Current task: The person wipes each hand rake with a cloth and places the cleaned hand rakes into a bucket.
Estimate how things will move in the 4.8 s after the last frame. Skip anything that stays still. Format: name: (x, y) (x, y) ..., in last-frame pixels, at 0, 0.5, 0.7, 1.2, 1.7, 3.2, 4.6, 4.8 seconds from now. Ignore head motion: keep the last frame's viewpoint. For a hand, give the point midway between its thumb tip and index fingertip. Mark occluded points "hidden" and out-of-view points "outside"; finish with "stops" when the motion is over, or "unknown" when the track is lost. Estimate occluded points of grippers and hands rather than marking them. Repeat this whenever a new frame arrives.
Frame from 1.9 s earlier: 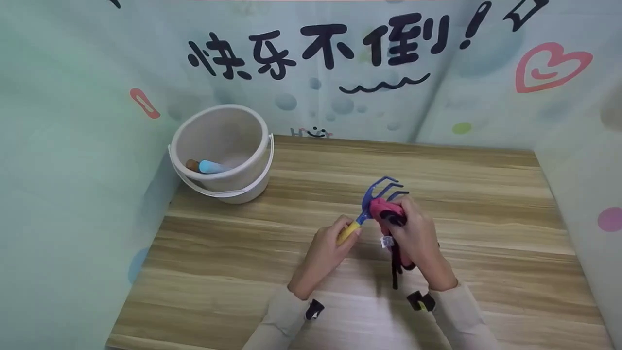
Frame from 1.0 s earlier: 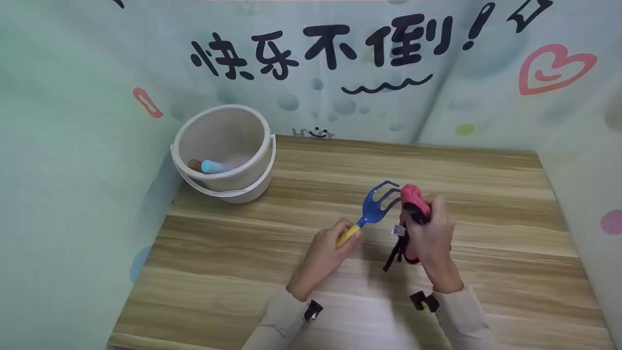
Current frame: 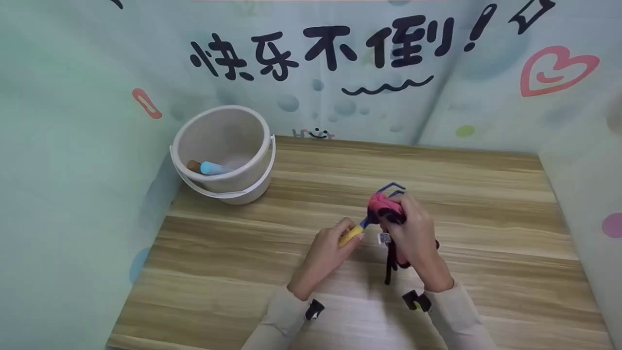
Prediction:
pink cloth with black trim: (389, 219) (398, 215) (400, 215) (398, 228) (390, 224) (385, 226) (411, 213) (412, 217)
right hand: (386, 204) (397, 197) (401, 198) (394, 210) (389, 209) (381, 204) (412, 205) (411, 208)

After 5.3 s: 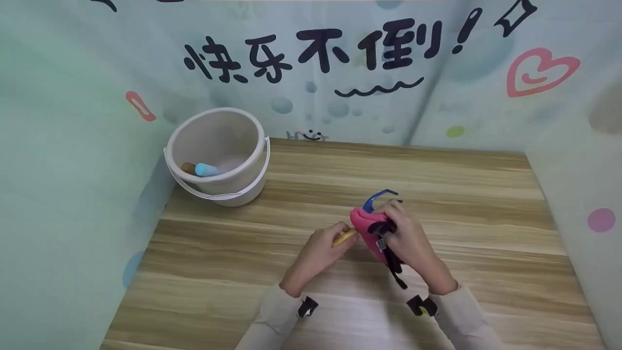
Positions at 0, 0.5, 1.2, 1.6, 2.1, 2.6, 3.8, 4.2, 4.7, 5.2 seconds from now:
blue hand rake with yellow handle: (366, 210) (361, 227) (367, 222) (358, 214) (363, 207) (366, 210) (362, 206) (370, 203) (369, 207) (364, 210)
pink cloth with black trim: (375, 233) (379, 227) (388, 211) (408, 215) (383, 230) (382, 235) (405, 220) (384, 228) (395, 219) (424, 201)
left hand: (355, 230) (354, 231) (355, 232) (348, 224) (354, 222) (357, 223) (353, 219) (361, 214) (358, 218) (353, 221)
right hand: (375, 216) (378, 206) (388, 202) (412, 195) (392, 200) (385, 202) (414, 194) (389, 195) (405, 189) (424, 185)

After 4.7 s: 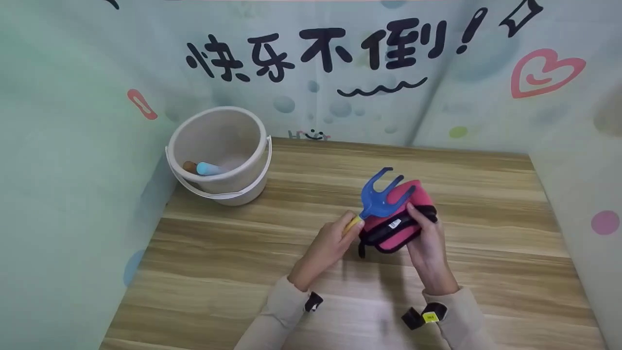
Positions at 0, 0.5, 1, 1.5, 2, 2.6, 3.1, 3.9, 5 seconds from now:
blue hand rake with yellow handle: (371, 208) (366, 211) (374, 205) (377, 208) (380, 216) (377, 221) (374, 213) (372, 206) (367, 210)
pink cloth with black trim: (398, 220) (426, 202) (382, 234) (380, 233) (398, 219) (420, 201) (407, 215) (387, 228) (409, 203)
left hand: (360, 219) (355, 221) (363, 218) (368, 212) (366, 227) (364, 231) (362, 226) (363, 217) (356, 224)
right hand: (408, 190) (427, 186) (386, 200) (382, 201) unknown

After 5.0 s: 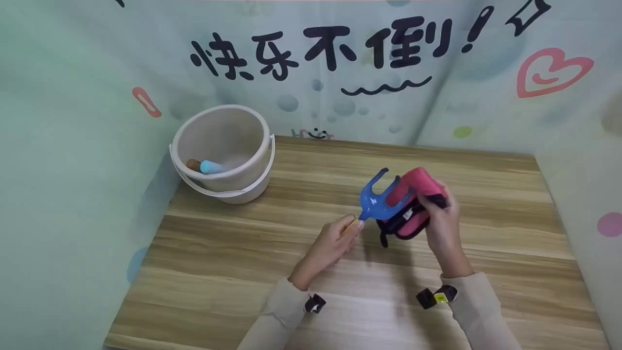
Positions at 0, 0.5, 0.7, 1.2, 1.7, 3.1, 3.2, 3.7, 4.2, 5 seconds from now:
blue hand rake with yellow handle: (370, 209) (386, 209) (387, 210) (387, 220) (382, 223) (386, 224) (385, 224) (380, 230) stops
pink cloth with black trim: (412, 202) (373, 226) (373, 224) (389, 208) (413, 196) (387, 218) (391, 217) (417, 207) (409, 212) (397, 241)
left hand: (358, 224) (374, 222) (375, 223) (372, 232) (364, 235) (368, 234) (368, 235) (363, 238) (361, 233) (364, 224)
right hand: (416, 181) (377, 206) (380, 203) (403, 189) (413, 182) (400, 195) (401, 194) (419, 194) (410, 183) (399, 209)

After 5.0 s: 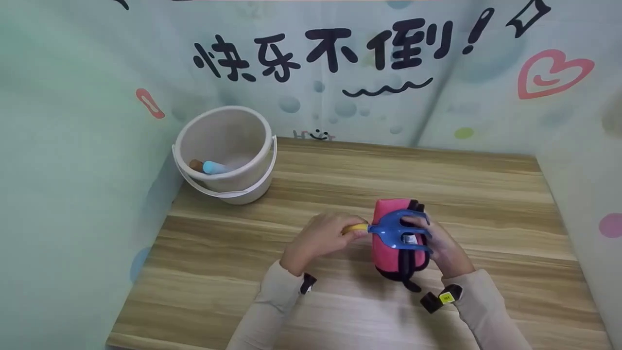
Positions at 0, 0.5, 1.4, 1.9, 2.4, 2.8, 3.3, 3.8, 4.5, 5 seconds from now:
blue hand rake with yellow handle: (384, 229) (371, 225) (371, 214) (387, 224) (385, 226) (378, 225) (364, 217) (362, 210) (364, 224) (370, 224)
pink cloth with black trim: (398, 241) (415, 232) (413, 222) (408, 232) (402, 243) (413, 235) (420, 225) (404, 225) (384, 225) (396, 210)
left hand: (366, 224) (354, 224) (350, 216) (365, 225) (364, 225) (356, 224) (344, 219) (347, 217) (355, 229) (354, 233)
right hand: (401, 210) (408, 200) (411, 190) unknown

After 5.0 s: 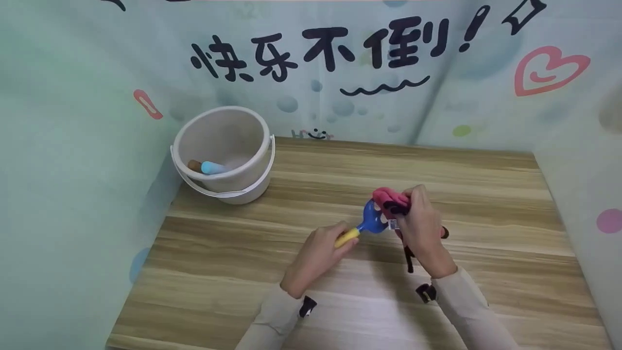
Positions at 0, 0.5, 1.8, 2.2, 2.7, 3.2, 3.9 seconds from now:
blue hand rake with yellow handle: (368, 223) (354, 219) (224, 137) (220, 142) (231, 154) (231, 165) (227, 166)
pink cloth with black trim: (395, 208) (424, 206) (430, 229) (428, 229) (427, 230) (427, 230) (434, 204)
left hand: (353, 231) (342, 228) (205, 141) (205, 136) (218, 141) (217, 141) (301, 149)
right hand: (397, 193) (421, 199) (432, 206) (430, 207) (429, 207) (429, 207) (431, 190)

